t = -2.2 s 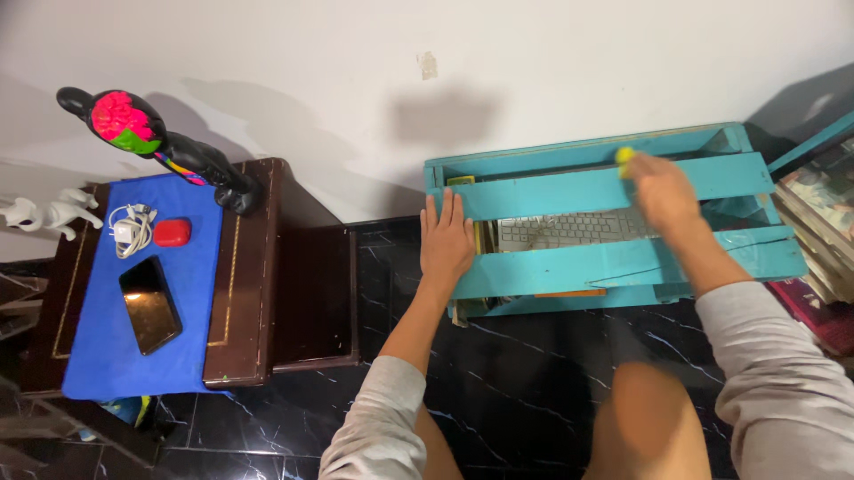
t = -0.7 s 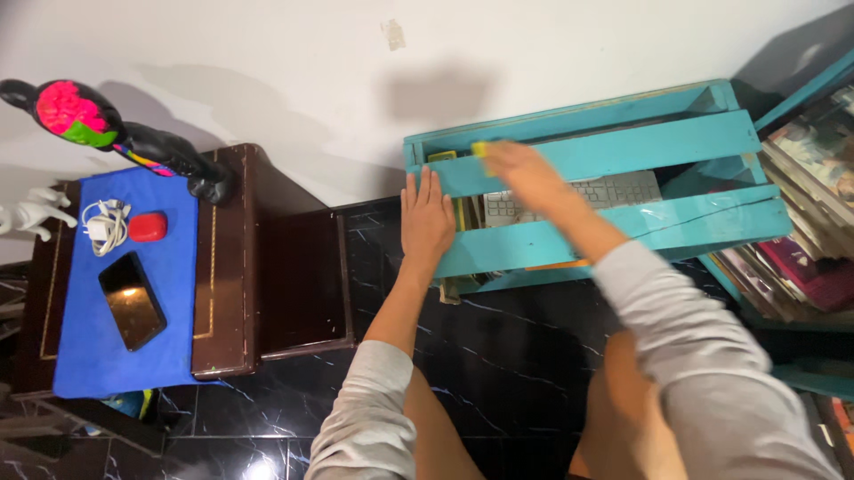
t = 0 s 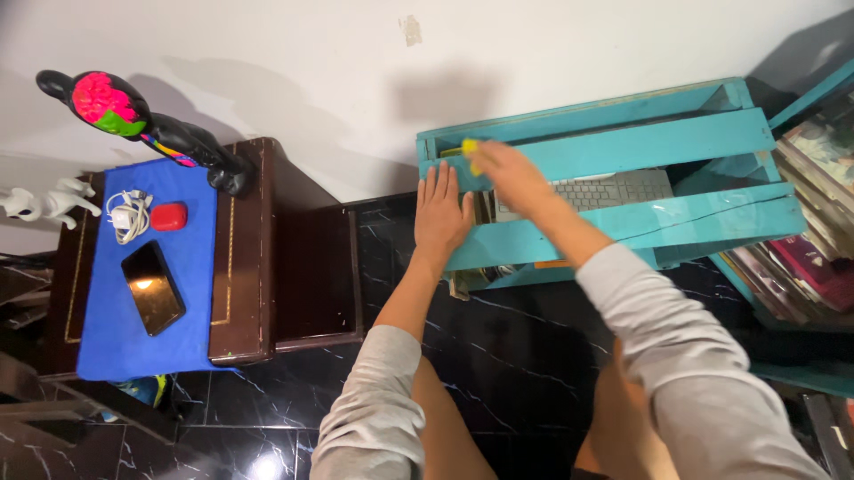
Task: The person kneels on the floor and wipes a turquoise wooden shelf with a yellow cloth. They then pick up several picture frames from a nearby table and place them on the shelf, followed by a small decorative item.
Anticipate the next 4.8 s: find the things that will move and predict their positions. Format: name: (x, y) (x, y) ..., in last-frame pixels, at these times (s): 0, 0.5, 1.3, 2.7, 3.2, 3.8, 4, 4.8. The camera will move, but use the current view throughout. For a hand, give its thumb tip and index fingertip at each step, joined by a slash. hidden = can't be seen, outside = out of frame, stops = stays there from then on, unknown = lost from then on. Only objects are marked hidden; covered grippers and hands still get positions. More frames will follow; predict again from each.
yellow cloth: (472, 153) (646, 124) (528, 126) (658, 186) (602, 215) (606, 218) (605, 219) (600, 227)
left hand: (471, 194)/(453, 169) (476, 198)/(452, 171) (472, 197)/(446, 169) (454, 195)/(441, 180) (599, 227)/(587, 202) (597, 224)/(591, 214) (570, 212)/(569, 209) (499, 224)/(494, 209)
right hand: (492, 175)/(467, 154) (664, 152)/(645, 134) (533, 161)/(524, 139) (662, 196)/(657, 177) (609, 213)/(613, 203) (624, 214)/(622, 211) (640, 216)/(634, 215) (595, 239)/(625, 204)

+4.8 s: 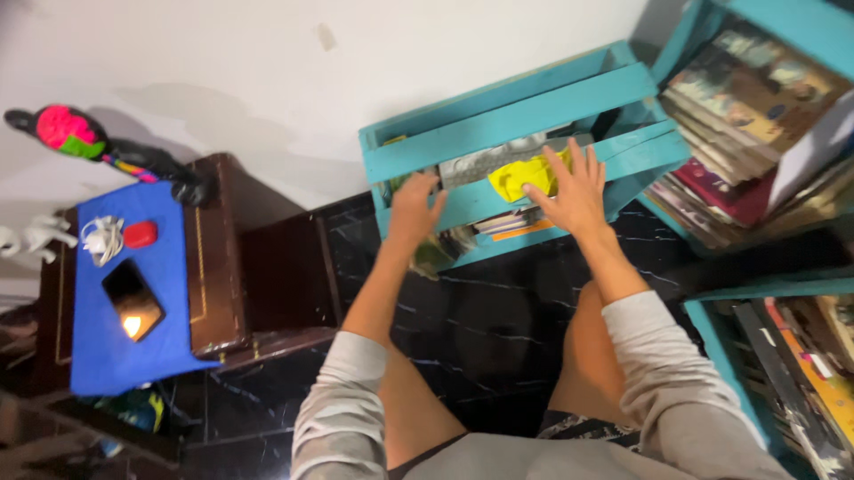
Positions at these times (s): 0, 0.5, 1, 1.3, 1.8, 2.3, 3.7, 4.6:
yellow cloth: (528, 176) (506, 179) (436, 204) (489, 177) (456, 178) (543, 154) (430, 215) (597, 155)
left hand: (444, 191)/(437, 178) (405, 208)/(393, 186) stops
right hand: (525, 187)/(546, 152) (514, 185)/(509, 170) (451, 222)/(430, 207) (505, 198)/(483, 185) (469, 190)/(448, 182) (552, 167)/(540, 162) (447, 232)/(422, 221) (597, 171)/(583, 160)

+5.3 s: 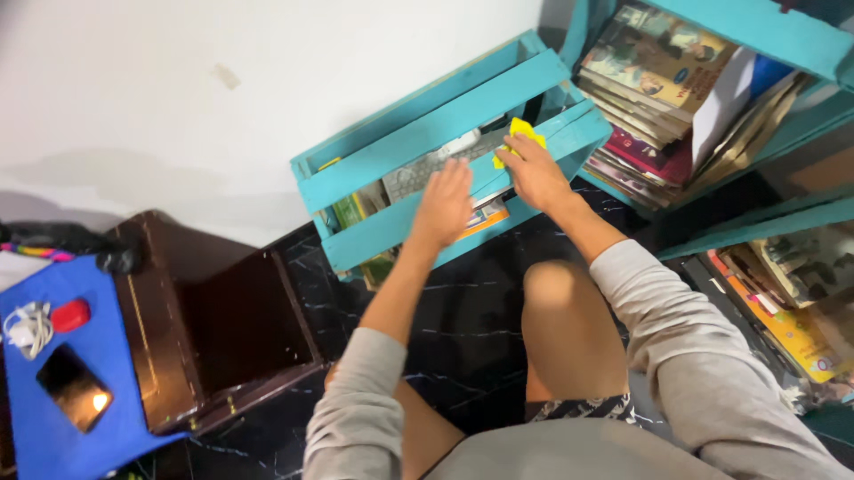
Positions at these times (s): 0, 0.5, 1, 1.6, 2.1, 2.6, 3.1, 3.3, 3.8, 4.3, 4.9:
yellow cloth: (519, 139) (562, 106) (559, 114) (520, 141) (501, 148) (572, 109) (419, 184) (365, 215) (409, 179) (329, 246) (412, 220)
left hand: (474, 200)/(472, 168) (495, 207)/(475, 166) (490, 214)/(473, 166) (484, 216)/(470, 167) (485, 213)/(471, 165) (485, 213)/(472, 166) (376, 255)/(342, 222) (356, 264)/(323, 239) (347, 267)/(326, 243) (317, 274)/(314, 243) (348, 245)/(351, 227)
right hand: (512, 166)/(497, 151) (568, 137)/(553, 114) (567, 148)/(548, 126) (539, 164)/(519, 146) (512, 158)/(498, 146) (580, 132)/(566, 112) (438, 211)/(411, 188) (376, 230)/(353, 219) (426, 193)/(406, 179) (338, 257)/(317, 257) (437, 224)/(413, 223)

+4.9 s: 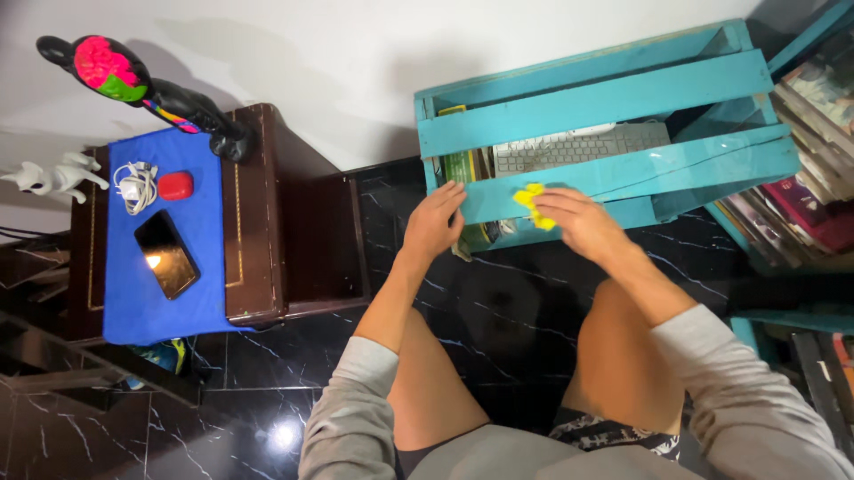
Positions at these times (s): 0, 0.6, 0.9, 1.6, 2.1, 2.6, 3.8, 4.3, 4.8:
yellow cloth: (535, 205) (612, 189) (697, 58) hidden hidden hidden (596, 108) (516, 109) (533, 104)
left hand: (457, 210)/(466, 192) (505, 205)/(497, 193) (678, 36)/(644, 51) unknown
right hand: (561, 219)/(535, 209) (640, 189)/(619, 180) (728, 64)/(709, 31) unknown

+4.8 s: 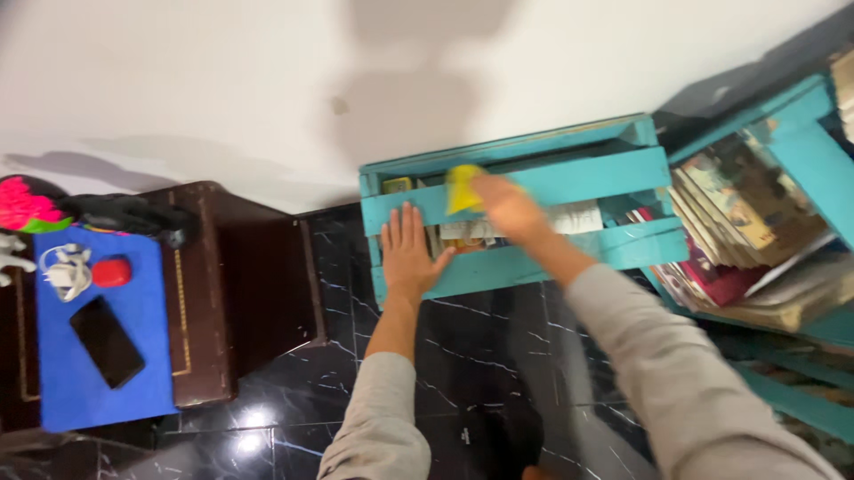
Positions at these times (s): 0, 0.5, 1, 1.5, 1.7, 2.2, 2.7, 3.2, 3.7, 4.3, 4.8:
yellow cloth: (463, 188) (607, 164) (507, 177) (640, 199) (660, 233) outside outside outside outside (177, 384) (192, 383)
left hand: (456, 252)/(417, 209) (457, 249)/(418, 207) (455, 253)/(419, 211) (448, 267)/(417, 235) (492, 334)/(463, 292) outside unknown
right hand: (484, 197)/(471, 184) (612, 184)/(604, 167) (510, 204)/(498, 191) (654, 214)/(657, 200) (686, 240)/(663, 200) outside unknown

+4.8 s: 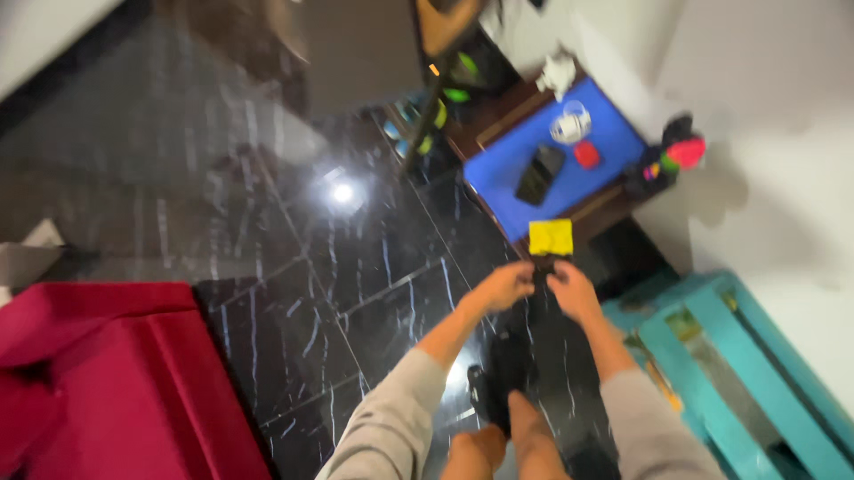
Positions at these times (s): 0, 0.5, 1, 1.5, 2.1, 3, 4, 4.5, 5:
flat black picture frame: (360, 48) (360, 48) (360, 48) (360, 48) (360, 48) outside outside outside (452, 143)
left hand: (538, 292)/(537, 275) (456, 411)/(454, 383) (444, 451)/(438, 431) (424, 371)/(420, 359) (335, 129)/(337, 149) (306, 56)/(324, 80) (285, 22)/(287, 32) (333, 33)/(339, 15) (443, 117)/(458, 105)
right hand: (547, 277)/(556, 264) (548, 392)/(546, 378) (536, 415)/(538, 394) (493, 348)/(491, 332) (434, 89)/(447, 94) (412, 57)/(425, 58) (384, 87)/(391, 79) (406, 58)/(417, 63) (541, 204)/(554, 201)

